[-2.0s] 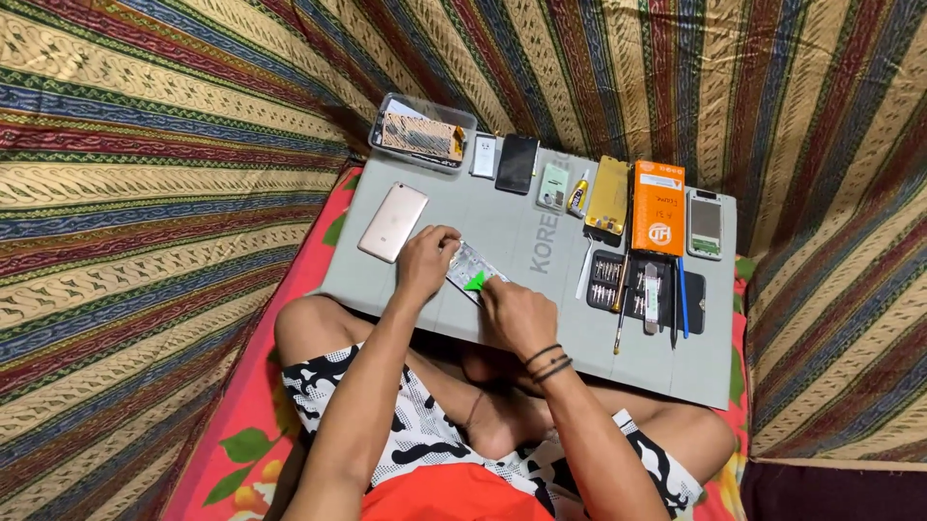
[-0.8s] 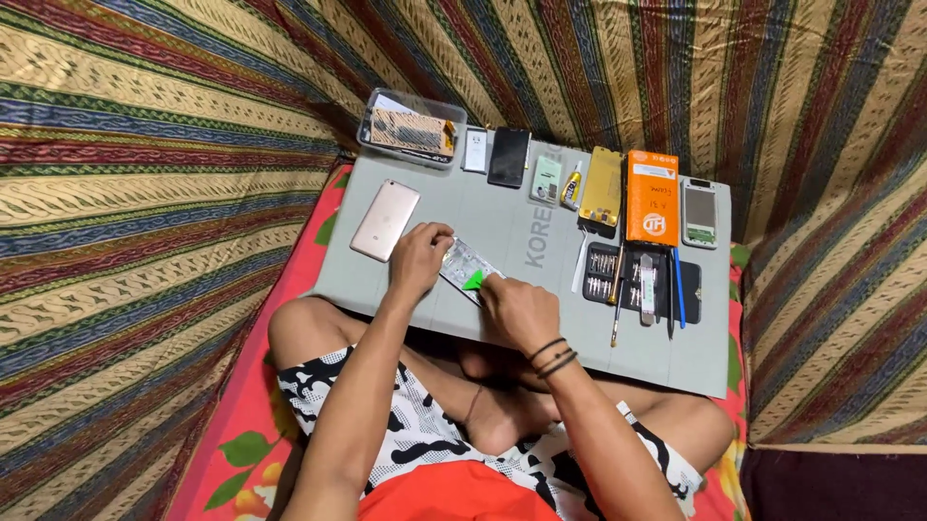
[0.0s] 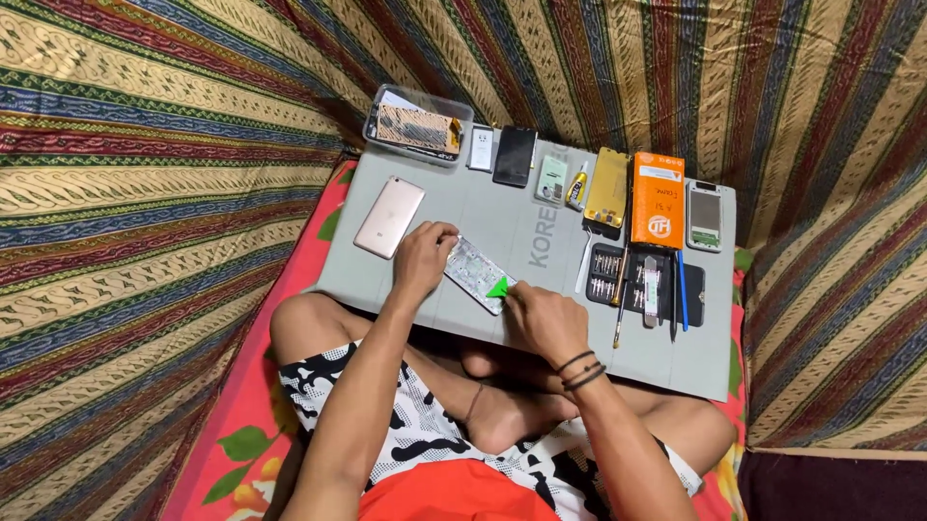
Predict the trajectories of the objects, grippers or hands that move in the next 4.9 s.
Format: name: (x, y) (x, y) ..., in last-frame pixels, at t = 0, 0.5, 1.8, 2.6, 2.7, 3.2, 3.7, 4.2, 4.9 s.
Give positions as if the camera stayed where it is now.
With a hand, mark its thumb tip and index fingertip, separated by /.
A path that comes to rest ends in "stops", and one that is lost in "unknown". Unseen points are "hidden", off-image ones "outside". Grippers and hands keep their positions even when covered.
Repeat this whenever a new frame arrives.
green plastic scraper: (503, 291) (506, 287) (503, 287) (463, 251) (462, 252) (525, 273) (511, 288) (558, 268) (543, 270)
silver phone frame: (477, 275) (478, 274) (477, 277) (468, 278) (468, 279) (483, 277) (495, 294) stops
left hand: (455, 241)/(455, 235) (454, 241)/(455, 235) (453, 242)/(453, 238) (451, 243)/(454, 238) (452, 242)/(454, 238) (451, 232)/(451, 227) (506, 272)/(504, 271) (480, 264)/(475, 270) (455, 202)/(445, 207)
right hand: (512, 301)/(515, 299) (517, 295)/(521, 295) (514, 293)/(520, 294) (474, 255)/(476, 258) (475, 257)/(476, 255) (521, 282)/(527, 273) (512, 295)/(517, 288) (555, 276)/(560, 275) (540, 278)/(546, 278)

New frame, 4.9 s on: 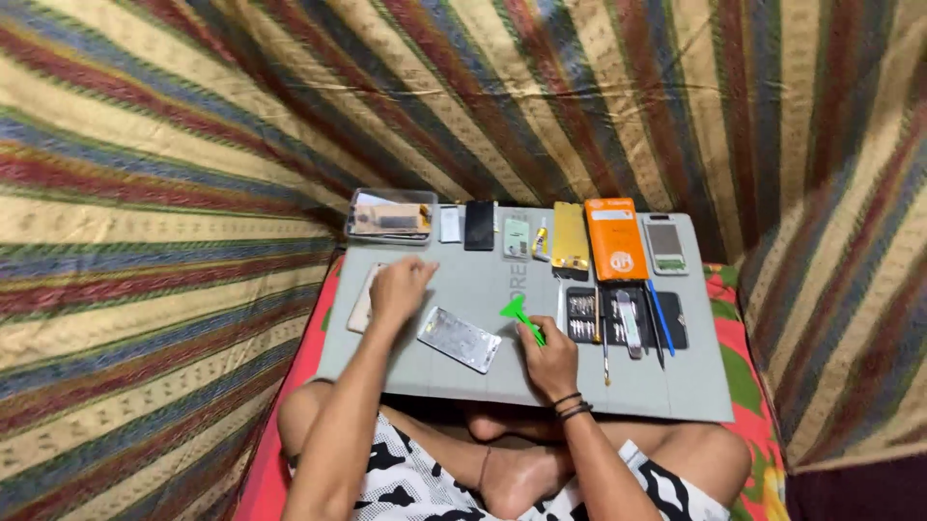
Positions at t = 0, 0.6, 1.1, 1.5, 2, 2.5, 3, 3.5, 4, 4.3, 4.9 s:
green plastic scraper: (523, 317) (523, 319) (519, 319) (516, 312) (515, 310) (498, 348) (505, 344) (501, 346) (498, 344) (494, 342) (488, 334)
silver phone frame: (459, 339) (459, 342) (466, 338) (474, 335) (483, 334) stops
left hand: (431, 269)/(424, 275) (456, 365)/(451, 317) (469, 335)/(445, 307) (457, 347)/(455, 299) (478, 347)/(460, 304) (474, 339)/(460, 304) stops
right hand: (521, 326)/(527, 324) (522, 329)/(527, 325) (520, 332)/(524, 323) (520, 325)/(521, 313) (522, 331)/(518, 311) (510, 364)/(506, 349) (518, 361)/(514, 345) (513, 363)/(512, 349) (510, 358)/(509, 350) (507, 356)/(509, 352) (499, 346)/(504, 344)

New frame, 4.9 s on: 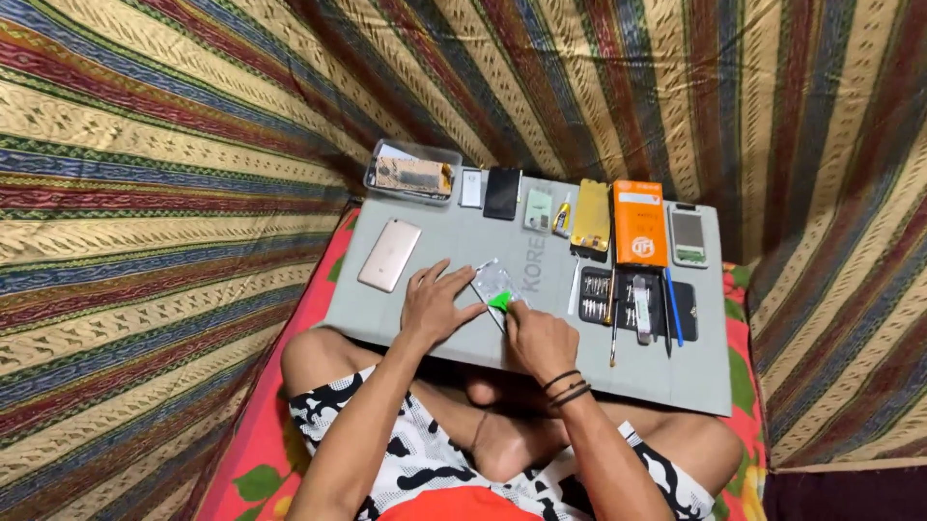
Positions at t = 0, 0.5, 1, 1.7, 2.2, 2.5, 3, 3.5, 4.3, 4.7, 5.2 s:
green plastic scraper: (503, 304) (490, 287) (488, 284) (488, 280) (490, 284) (487, 279) (488, 282) (494, 291) (492, 281) stops
right hand: (513, 317)/(517, 315) (500, 302)/(503, 302) (499, 295)/(502, 297) (498, 292)/(502, 292) (500, 296)/(504, 296) (495, 293)/(498, 292) (497, 296)/(500, 295) (504, 303)/(507, 300) (500, 293)/(505, 289) (501, 288)/(506, 286) (501, 285)/(506, 284)

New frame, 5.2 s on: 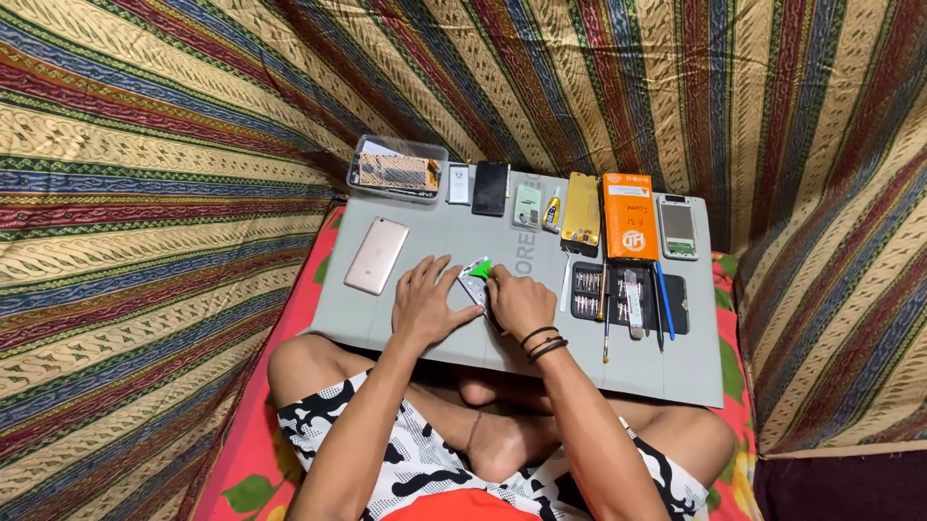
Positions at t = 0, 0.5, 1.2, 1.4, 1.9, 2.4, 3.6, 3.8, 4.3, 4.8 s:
green plastic scraper: (484, 271) (495, 285) (498, 292) (487, 276) (510, 305) (520, 320) (523, 326) (518, 321) (500, 296) (484, 274)
right hand: (493, 282)/(497, 280) (503, 297)/(508, 295) (507, 303)/(510, 300) (496, 287)/(499, 283) (519, 318)/(522, 314) (527, 333)/(534, 331) (534, 338)/(539, 335) (527, 332)/(530, 328) (509, 306)/(514, 305) (493, 286)/(496, 281)

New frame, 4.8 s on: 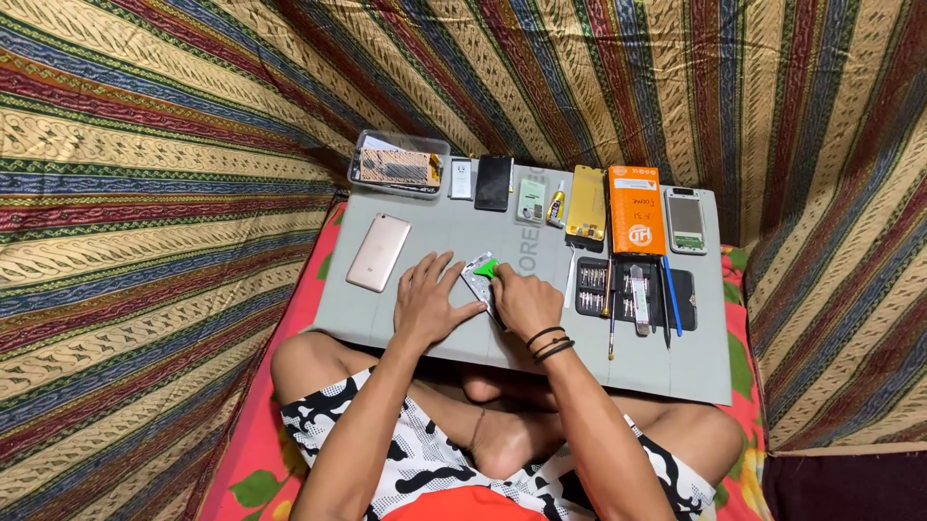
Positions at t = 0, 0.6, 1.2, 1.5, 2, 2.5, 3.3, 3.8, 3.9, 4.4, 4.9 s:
green plastic scraper: (490, 269) (490, 279) (489, 305) (480, 307) (546, 270) (553, 287) (552, 286) (549, 286) (550, 285) (551, 289) (545, 291)
left hand: (484, 307)/(464, 264) (478, 300)/(464, 264) (472, 303)/(476, 297) (465, 298)/(470, 296) (452, 285)/(449, 289) (466, 292)/(449, 262) (477, 324)/(450, 287) (502, 402)/(501, 346) (490, 398)/(496, 345) (463, 325)/(440, 275) (469, 297)/(441, 258)
right hand: (498, 282)/(501, 277) (499, 289)/(500, 285) (499, 312)/(491, 311) (495, 313)/(485, 315) (552, 284)/(547, 279) (554, 302)/(553, 293) (554, 301)/(555, 292) (552, 300)/(553, 291) (554, 300)/(554, 291) (554, 303)/(555, 294) (547, 305)/(550, 296)

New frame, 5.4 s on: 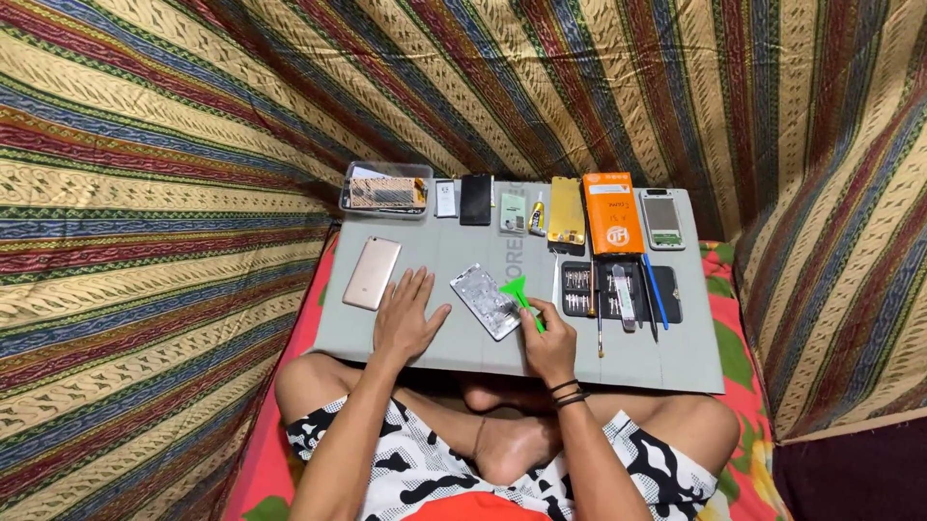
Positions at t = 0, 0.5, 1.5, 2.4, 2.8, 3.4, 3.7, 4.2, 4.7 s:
green plastic scraper: (521, 298) (519, 297) (512, 326) (478, 283) (472, 282) (475, 290) (473, 287) stops
silver phone frame: (487, 301) (487, 301) (483, 303) (473, 297) stops
left hand: (449, 305)/(431, 277) (452, 296)/(446, 278) (474, 300)/(460, 272) (482, 307)/(461, 272) stops
right hand: (525, 312)/(526, 303) (525, 308)/(523, 295) (521, 337)/(524, 334) (485, 288)/(491, 290) (481, 288)/(488, 289) (481, 297)/(490, 300) (479, 292)/(487, 295) (478, 293)/(484, 292) (488, 293)/(484, 296)

